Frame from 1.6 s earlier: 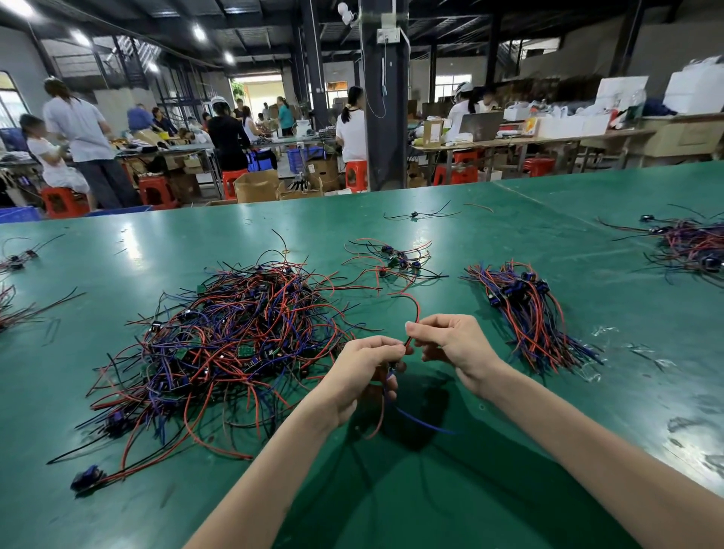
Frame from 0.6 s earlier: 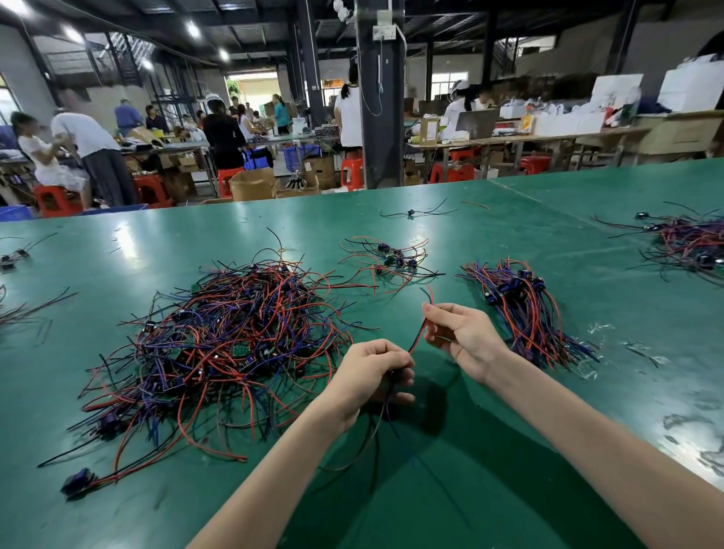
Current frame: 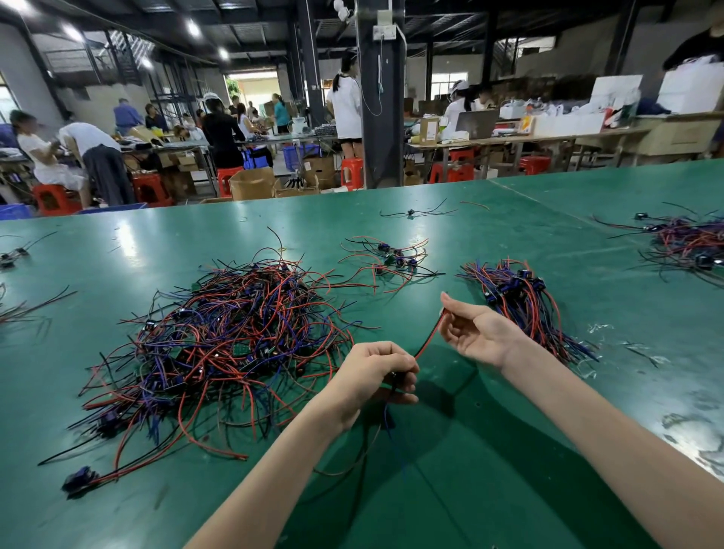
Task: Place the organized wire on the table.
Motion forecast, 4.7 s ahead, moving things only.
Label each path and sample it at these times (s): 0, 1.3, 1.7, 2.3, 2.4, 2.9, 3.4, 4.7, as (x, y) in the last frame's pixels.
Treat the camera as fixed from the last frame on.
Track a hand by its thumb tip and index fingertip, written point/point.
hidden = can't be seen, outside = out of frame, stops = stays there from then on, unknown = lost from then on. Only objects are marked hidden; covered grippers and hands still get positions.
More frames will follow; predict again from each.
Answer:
small black module with red, black and blue wires: (395, 378) (395, 380) (389, 377) (403, 385) (399, 381) (382, 374) (406, 388) (392, 372)
left hand: (413, 362)/(415, 371) (412, 365)/(415, 374) (409, 360)/(409, 369) (422, 369)/(426, 379) (415, 369)/(418, 377) (391, 368)/(393, 373) (429, 366)/(428, 374) (405, 357)/(406, 362)
right hand: (436, 300)/(443, 304) (451, 290)/(451, 296) (452, 276)/(449, 285) (447, 286)/(453, 306) (455, 283)/(456, 297) (438, 286)/(441, 296) (443, 286)/(447, 301) (446, 278)/(422, 300)

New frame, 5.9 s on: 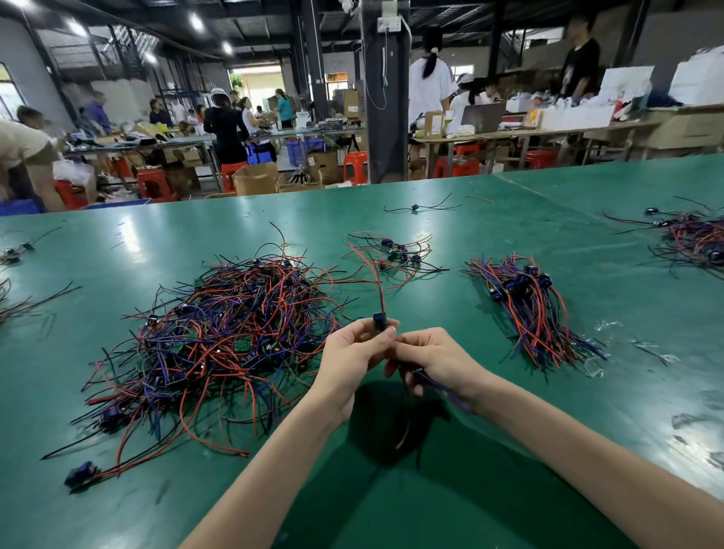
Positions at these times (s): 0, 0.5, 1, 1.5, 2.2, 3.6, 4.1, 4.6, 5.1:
small black module with red, black and blue wires: (380, 323) (378, 316) (373, 314) (367, 311) (336, 303) (311, 296) (326, 298) (298, 296) (312, 294)
left hand: (395, 333)/(398, 327) (393, 331)/(400, 317) (385, 326)/(388, 320) (380, 321)/(378, 318) (352, 306)/(349, 304) (326, 298)/(326, 294) (341, 301)/(341, 297) (314, 297)/(316, 294) (329, 296)/(331, 293)
right hand: (383, 346)/(377, 362) (386, 340)/(381, 349) (379, 354)/(373, 367) (377, 351)/(368, 356) (369, 364)/(358, 377) (371, 368)/(359, 376) (391, 363)/(364, 371) (377, 377)/(366, 389) (380, 378)/(372, 392)

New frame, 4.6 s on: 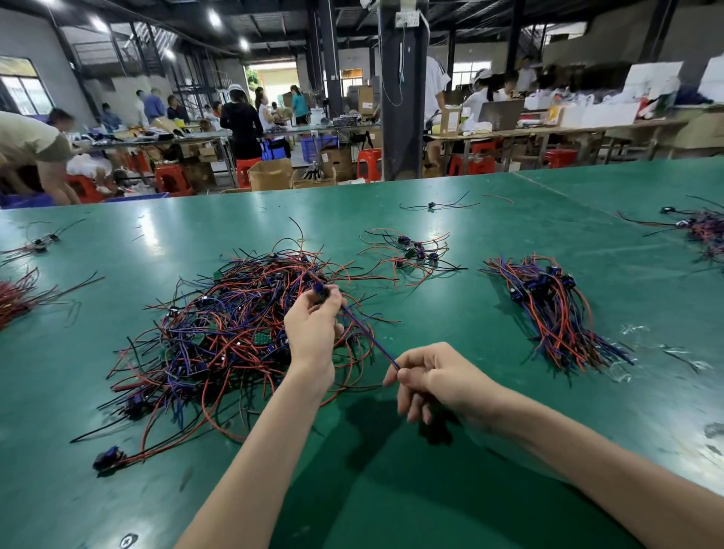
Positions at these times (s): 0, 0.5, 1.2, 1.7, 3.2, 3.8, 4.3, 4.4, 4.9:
small black module with red, black and blue wires: (320, 291) (334, 289) (351, 303) (328, 291) (357, 299) (368, 303) (490, 244) (514, 232) (551, 284)
left hand: (335, 292)/(338, 289) (350, 292)/(353, 288) (360, 305)/(363, 305) (343, 299)/(343, 293) (371, 305)/(373, 303) (379, 308)/(382, 309) (393, 310)/(393, 307) stops
right hand: (397, 373)/(386, 385) (400, 375)/(393, 388) (398, 361)/(375, 327) (401, 379)/(394, 362) (410, 335)/(386, 361) (394, 367)/(391, 374) (483, 279)/(477, 283) (505, 272)/(498, 276) (547, 317)/(550, 320)

